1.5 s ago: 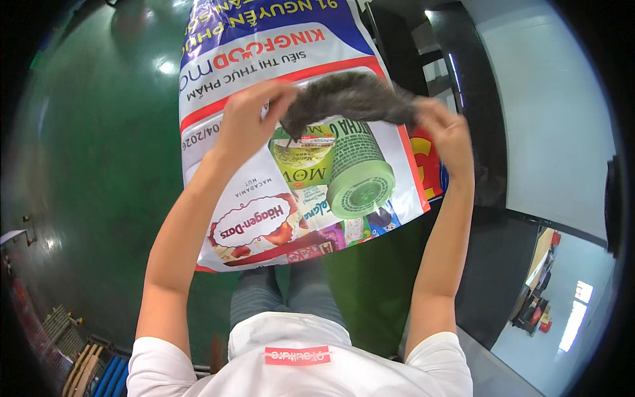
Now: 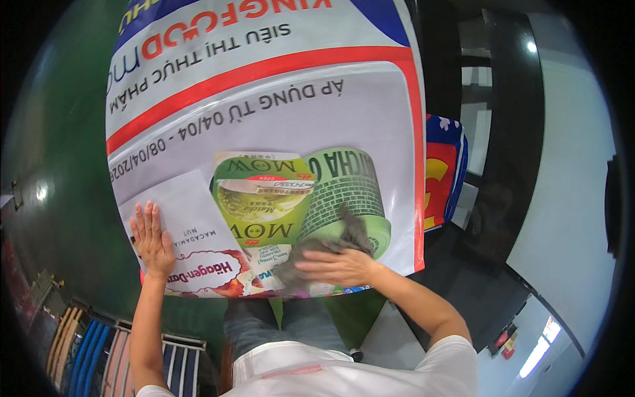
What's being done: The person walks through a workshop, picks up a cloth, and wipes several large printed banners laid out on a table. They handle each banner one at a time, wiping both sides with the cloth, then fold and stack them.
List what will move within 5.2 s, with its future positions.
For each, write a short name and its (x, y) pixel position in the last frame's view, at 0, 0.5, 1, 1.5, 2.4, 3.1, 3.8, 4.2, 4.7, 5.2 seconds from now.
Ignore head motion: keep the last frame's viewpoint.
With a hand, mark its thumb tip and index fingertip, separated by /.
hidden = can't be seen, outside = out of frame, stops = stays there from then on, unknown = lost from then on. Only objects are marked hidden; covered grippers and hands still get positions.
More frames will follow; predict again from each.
dark grey cloth: (325, 253) (357, 140) (257, 26) (413, 124) (222, 193) (173, 135) (209, 94) outside outside outside
left hand: (163, 232)/(153, 205) (160, 232)/(151, 205) (165, 232)/(157, 205) (208, 204)/(215, 175) (144, 206)/(125, 191) (147, 243)/(152, 239) (157, 79)/(162, 65) (179, 9)/outside (152, 11)/outside outside
right hand: (325, 254)/(307, 249) (330, 174)/(324, 148) (237, 41)/(237, 25) (397, 134)/(402, 129) (215, 234)/(194, 221) (162, 149)/(158, 128) (183, 124)/(186, 93) outside outside outside

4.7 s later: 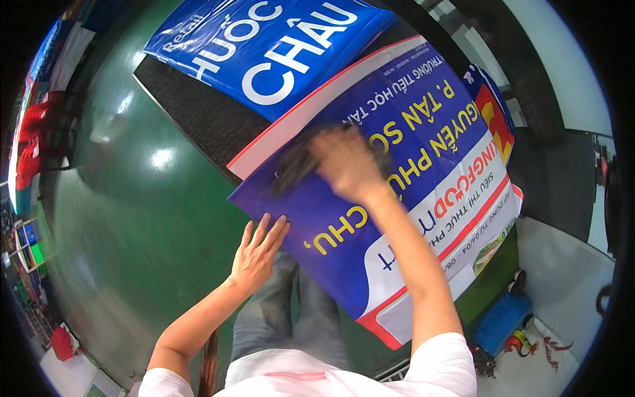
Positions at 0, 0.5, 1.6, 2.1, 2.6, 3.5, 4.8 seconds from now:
dark grey cloth: (322, 157) (351, 145) (380, 187) (439, 90) (443, 154) (352, 17) (364, 151)
Kingfoodmart printed banner: (422, 210) (422, 210) (396, 171) (374, 164) (380, 175) (361, 190) (362, 198)
left hand: (268, 253)/(284, 227) (278, 174)/(271, 147) (151, 157)/(151, 146) (153, 169)/(153, 171) (152, 168)/(156, 169) (165, 193)/(173, 185) (184, 192)/(184, 186)
right hand: (328, 168)/(322, 147) (332, 144)/(331, 121) (342, 198)/(355, 182) (420, 97)/(435, 88) (429, 165)/(442, 153) (356, 25)/(365, 11) (369, 197)/(378, 181)

